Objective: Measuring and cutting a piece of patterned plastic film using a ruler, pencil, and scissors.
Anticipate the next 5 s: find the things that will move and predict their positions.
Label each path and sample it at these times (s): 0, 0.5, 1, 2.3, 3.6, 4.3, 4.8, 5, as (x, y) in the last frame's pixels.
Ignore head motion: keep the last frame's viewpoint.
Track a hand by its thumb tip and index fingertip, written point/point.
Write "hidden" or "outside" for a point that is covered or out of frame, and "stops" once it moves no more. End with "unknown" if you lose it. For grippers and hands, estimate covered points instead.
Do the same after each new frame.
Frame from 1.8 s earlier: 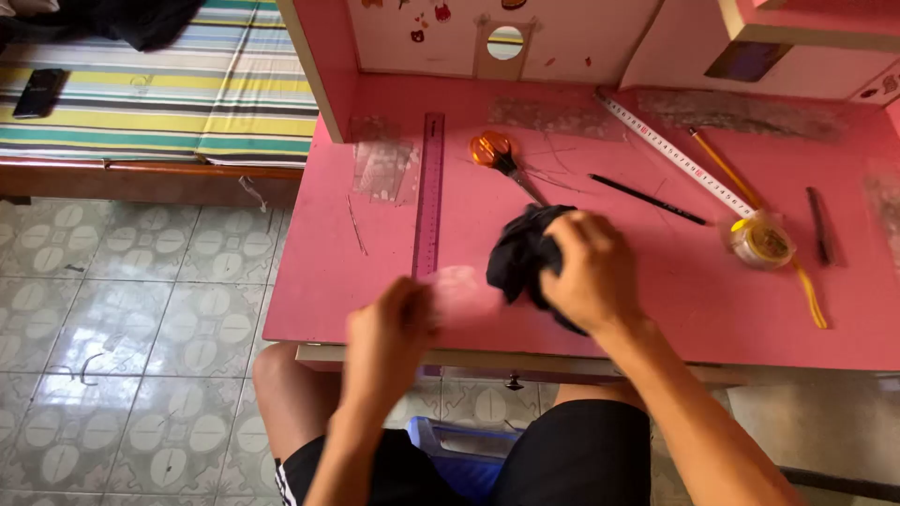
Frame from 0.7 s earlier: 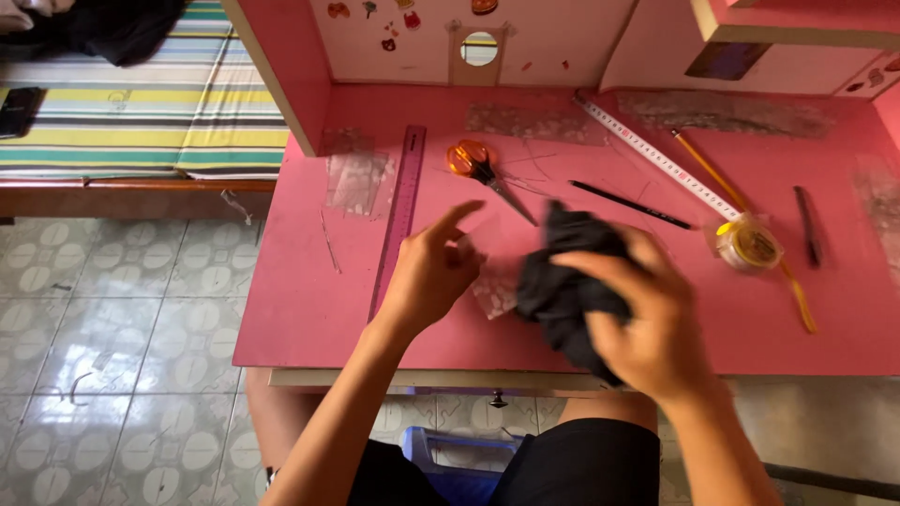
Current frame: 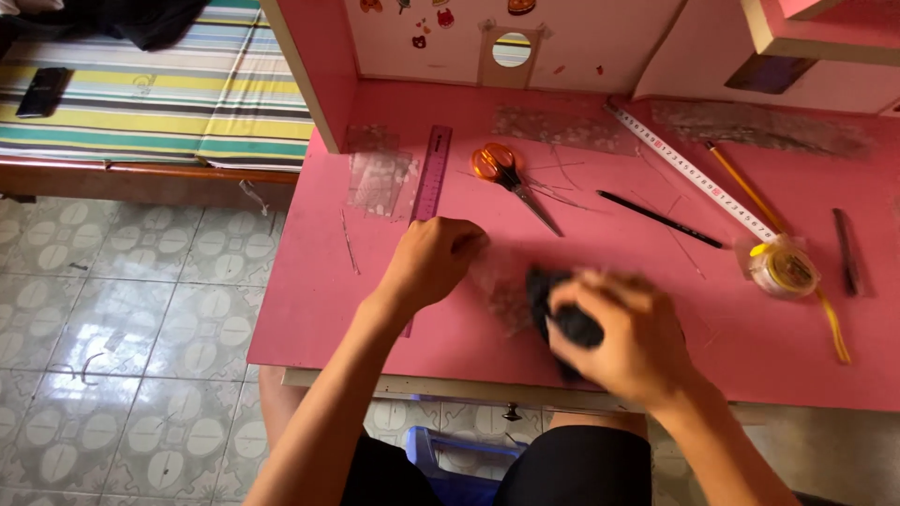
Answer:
black cloth: (581, 323) (600, 319) (611, 329) (684, 291) (695, 275) stops
clear plastic film piece with white dots: (503, 288) (453, 220) (489, 312) (487, 317) (445, 165) (303, 251) (423, 278) (441, 279)
purple transparent ruler: (425, 216) (425, 216) (425, 216) (425, 216) (425, 216) (425, 216) (498, 244) (485, 249)
left hand: (477, 247)/(483, 241) (414, 204)/(425, 192) (454, 355)/(478, 356) (450, 348)/(454, 353) (395, 195)/(422, 201) (299, 278)/(259, 256) (392, 288)/(393, 284) (425, 282)/(395, 284)
right hand: (552, 325)/(556, 307) (556, 301)/(558, 271) (602, 304)/(608, 288) (611, 218)/(637, 189) (535, 161)/(544, 136) (388, 408)/(384, 283) (542, 340)/(526, 322) (515, 341)/(487, 326)

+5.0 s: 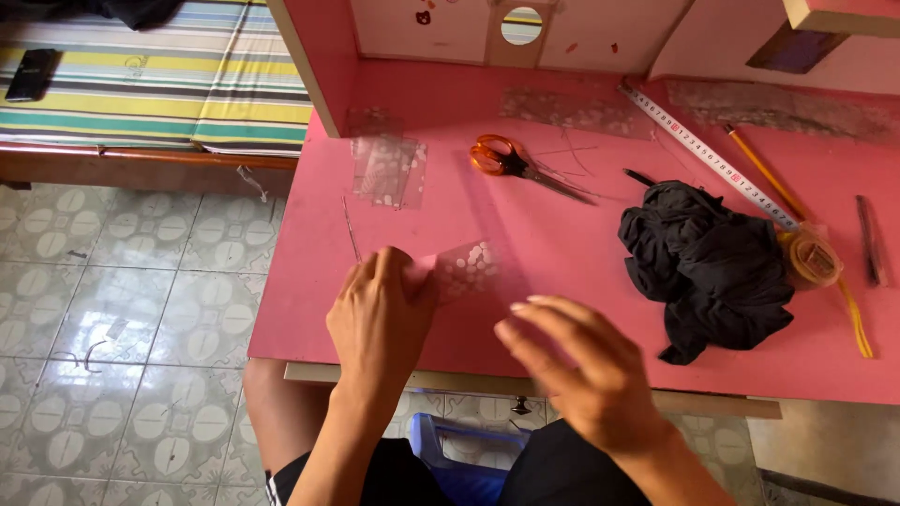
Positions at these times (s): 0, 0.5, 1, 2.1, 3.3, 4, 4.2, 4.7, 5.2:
clear plastic film piece with white dots: (450, 274) (453, 277) (458, 241) stops
purple transparent ruler: (496, 242) (465, 235) (487, 255) (487, 235) (484, 238) (487, 234) (489, 231) (490, 221) (490, 218)
left hand: (432, 275)/(401, 278) (468, 293)/(474, 252) (481, 293)/(485, 245) (475, 273)/(482, 236) (480, 278)/(484, 223) (483, 279)/(485, 222) (483, 278)/(483, 223) (469, 257)/(481, 218) (471, 262)/(480, 216)
right hand: (529, 340)/(501, 325) (461, 395)/(469, 330) (512, 320)/(521, 242) (492, 302)/(485, 216) (482, 291)/(493, 208) (484, 294)/(495, 206) stops

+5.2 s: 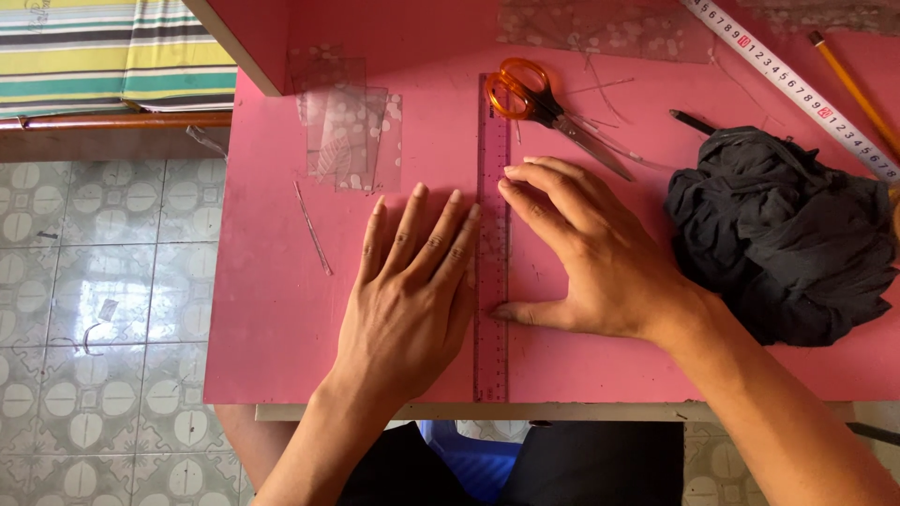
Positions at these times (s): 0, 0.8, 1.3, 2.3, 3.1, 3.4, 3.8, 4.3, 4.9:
black pencil: (693, 122) (693, 122) (693, 122) (693, 122) (693, 122) (693, 122) (693, 122) (693, 122) (677, 136)
left hand: (469, 274)/(478, 209) (468, 275)/(478, 213) (471, 276)/(481, 213) (465, 275)/(478, 222) (469, 277)/(481, 218) (490, 287)/(480, 220) (485, 283)/(494, 219) (490, 287)/(497, 217) (486, 287)/(490, 221)
right hand: (494, 313)/(501, 186) (494, 313)/(501, 186) (494, 313)/(501, 186) (495, 317)/(502, 190) (496, 316)/(503, 189) (494, 317)/(503, 192) (498, 317)/(505, 191) (732, 109)/(740, 83) (677, 120)/(691, 87)

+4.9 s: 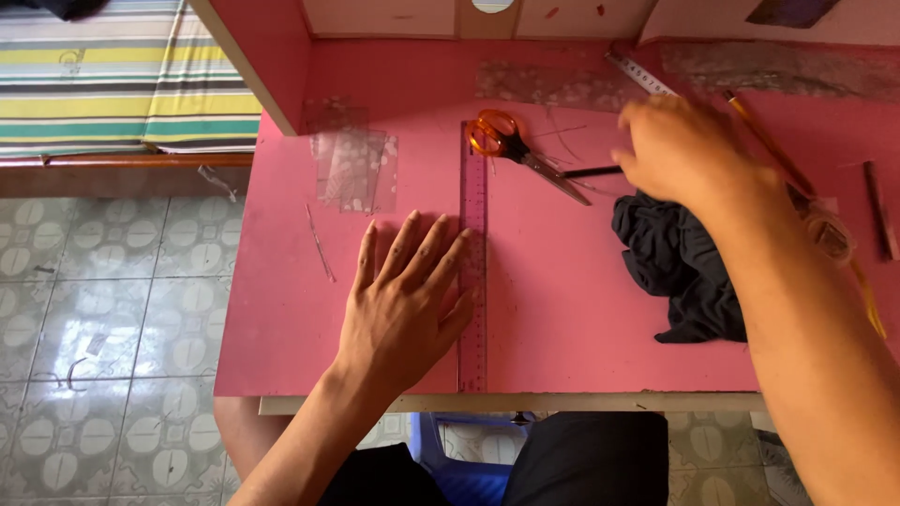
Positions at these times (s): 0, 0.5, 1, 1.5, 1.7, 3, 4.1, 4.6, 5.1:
clear plastic film piece with white dots: (430, 261) (430, 261) (430, 261) (430, 261) (430, 261) (430, 261) (414, 278) (415, 234) (409, 112)
black pencil: (619, 169) (601, 126) (574, 224) (599, 182) (583, 204) (581, 217) (509, 257) stops
orange-handled scissors: (523, 155) (523, 155) (523, 155) (523, 155) (523, 155) (523, 155) (523, 155) (523, 155) (542, 140)
left hand: (465, 285)/(468, 230) (466, 286)/(466, 232) (465, 283)/(466, 232) (466, 281)/(467, 229) (466, 280)/(467, 228) (466, 284)/(467, 233) (420, 314)/(417, 237) (410, 232)/(421, 222) (455, 150)/(440, 119)
right hand: (616, 156)/(626, 131) (606, 117)/(611, 117) (571, 207)/(518, 195) (518, 206)/(498, 216) (504, 229)/(509, 232) (515, 237)/(516, 236) (565, 230)/(527, 222) (506, 200)/(480, 180) (478, 122)/(497, 134)

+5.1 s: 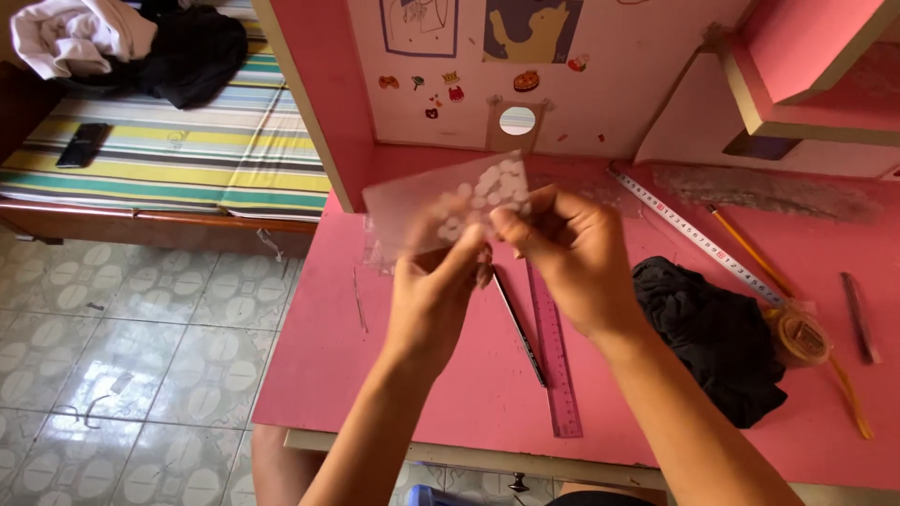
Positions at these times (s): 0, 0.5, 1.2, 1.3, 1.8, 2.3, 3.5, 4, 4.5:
clear plastic film piece with white dots: (447, 205) (429, 152) (411, 155) (408, 154) (418, 121) (455, 133) (458, 144) stops
orange-handled scissors: (545, 230) (556, 226) (576, 240) (562, 248) (613, 187) (541, 210) (534, 208) stops
left hand: (477, 233)/(468, 211) (454, 150)/(456, 159) (457, 167)/(447, 163) (456, 166)/(446, 160) (477, 139)/(475, 132) (518, 151)/(509, 147) (516, 165)/(503, 174) stops
right hand: (494, 216)/(507, 225) (547, 236)/(566, 202) (576, 207)/(579, 216) (575, 216)/(576, 221) (575, 224)/(580, 236) (518, 237)/(518, 180) (524, 237)/(503, 242) stops

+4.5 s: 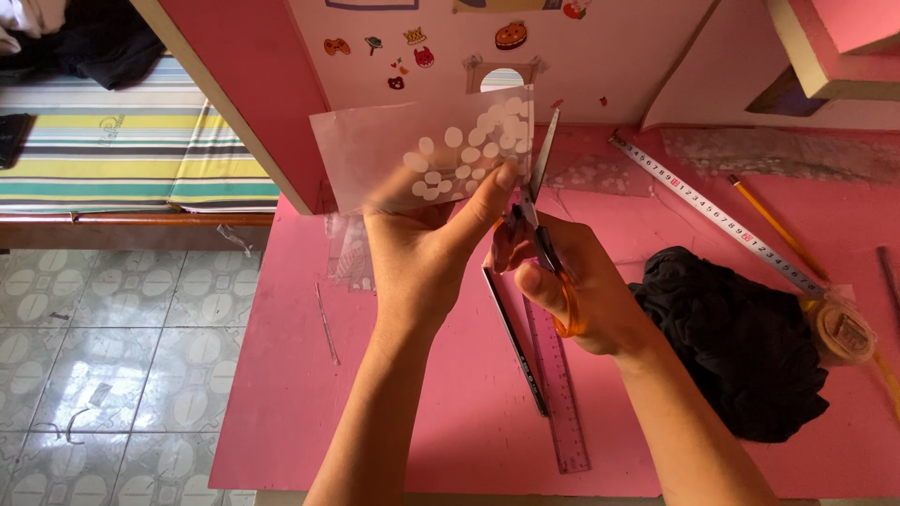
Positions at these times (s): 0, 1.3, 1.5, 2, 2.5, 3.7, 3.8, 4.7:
clear plastic film piece with white dots: (425, 149) (410, 148) (408, 148) (405, 147) (404, 146) (400, 147) (400, 146) (404, 173)
orange-handled scissors: (539, 231) (522, 229) (520, 229) (519, 228) (518, 226) (515, 226) (514, 225) (521, 240)
left hand: (511, 173)/(497, 183) (496, 168)/(479, 165) (494, 168)/(477, 167) (489, 166)/(475, 169) (485, 164)/(472, 166) (483, 165)/(468, 164) (483, 165)/(468, 166) (482, 162)/(472, 202)
right hand: (521, 268)/(493, 261) (499, 260)/(505, 282) (495, 259)/(502, 278) (492, 259)/(500, 276) (488, 256)/(502, 282) (481, 255)/(516, 296) (481, 255)/(514, 295) (497, 273)/(500, 293)

